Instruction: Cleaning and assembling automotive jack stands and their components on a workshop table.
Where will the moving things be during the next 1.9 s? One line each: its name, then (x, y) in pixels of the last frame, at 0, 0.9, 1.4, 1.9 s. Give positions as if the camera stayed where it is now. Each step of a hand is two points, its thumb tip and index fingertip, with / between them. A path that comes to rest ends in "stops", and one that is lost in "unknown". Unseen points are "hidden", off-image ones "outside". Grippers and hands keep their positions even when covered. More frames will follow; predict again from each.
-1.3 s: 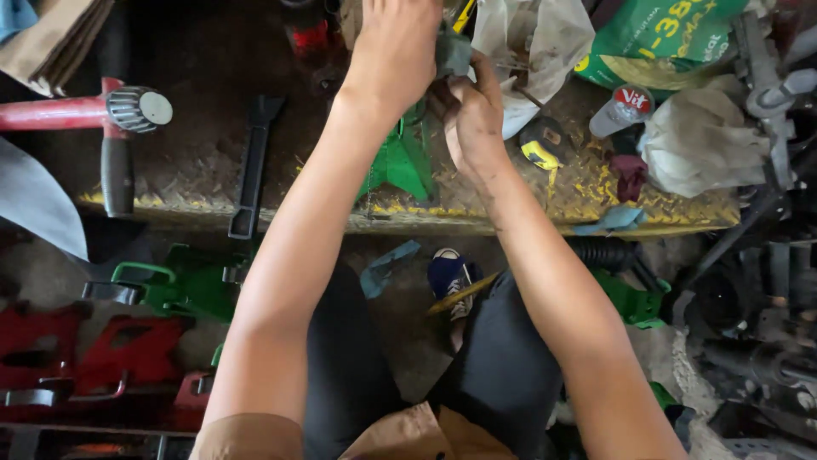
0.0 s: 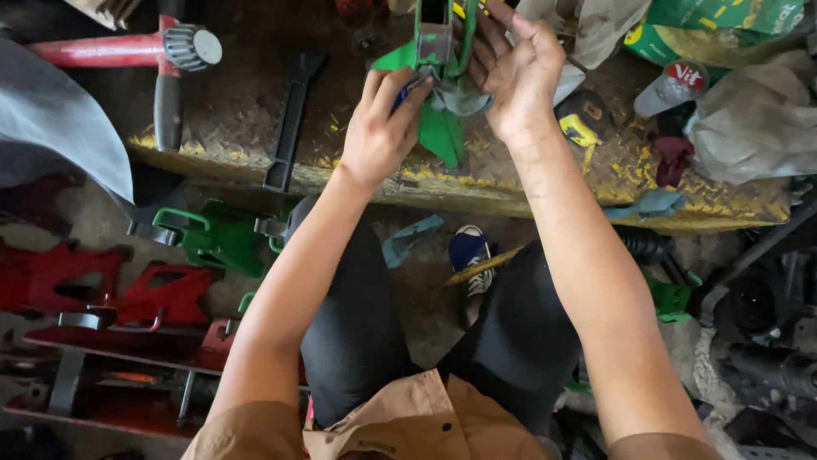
grey and blue rag bundle: (440, 92) (326, 69) (360, 110) (365, 85)
left hand: (410, 115)/(426, 80) (310, 57)/(312, 50) (304, 99)/(351, 83) (361, 93)/(350, 64)
right hand: (527, 22)/(487, 0) (470, 48)/(458, 38) (355, 136)/(369, 89) (393, 91)/(392, 69)

